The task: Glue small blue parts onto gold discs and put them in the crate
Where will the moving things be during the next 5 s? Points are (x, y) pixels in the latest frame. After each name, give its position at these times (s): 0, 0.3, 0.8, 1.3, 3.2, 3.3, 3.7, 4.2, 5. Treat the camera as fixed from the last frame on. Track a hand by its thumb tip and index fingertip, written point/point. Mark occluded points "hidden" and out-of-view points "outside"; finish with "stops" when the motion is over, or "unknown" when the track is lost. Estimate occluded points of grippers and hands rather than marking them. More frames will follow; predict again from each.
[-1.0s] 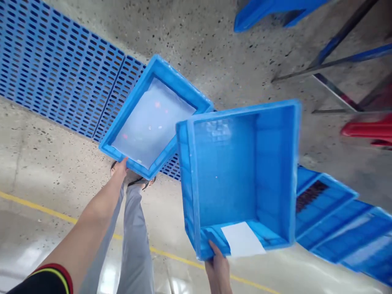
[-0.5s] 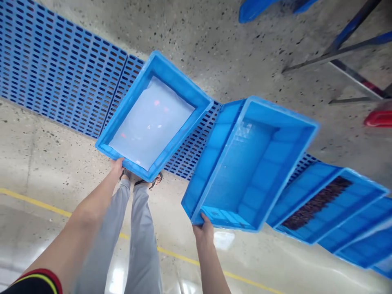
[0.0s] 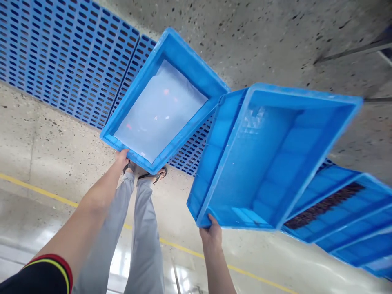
shallow blue tray with white liner: (162, 106) (154, 108) (119, 120) (120, 122) (72, 227) (35, 233) outside outside hidden
deep empty blue crate with paper label: (265, 159) (260, 146) (224, 140) (218, 130) (190, 182) (190, 182) (190, 182) hidden hidden
left hand: (125, 143)/(126, 145) (118, 150)/(118, 151) (91, 172)/(93, 173) (96, 191)/(90, 186) outside outside outside outside unknown
right hand: (208, 211)/(210, 207) (202, 196)/(200, 195) (178, 173)/(175, 173) (169, 166)/(166, 166) unknown

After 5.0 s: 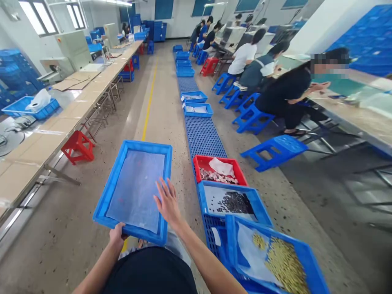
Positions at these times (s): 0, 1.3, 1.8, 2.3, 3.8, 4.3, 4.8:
shallow blue tray with white liner: hidden (152, 88) (162, 70) (163, 63) hidden (173, 38) (183, 36)

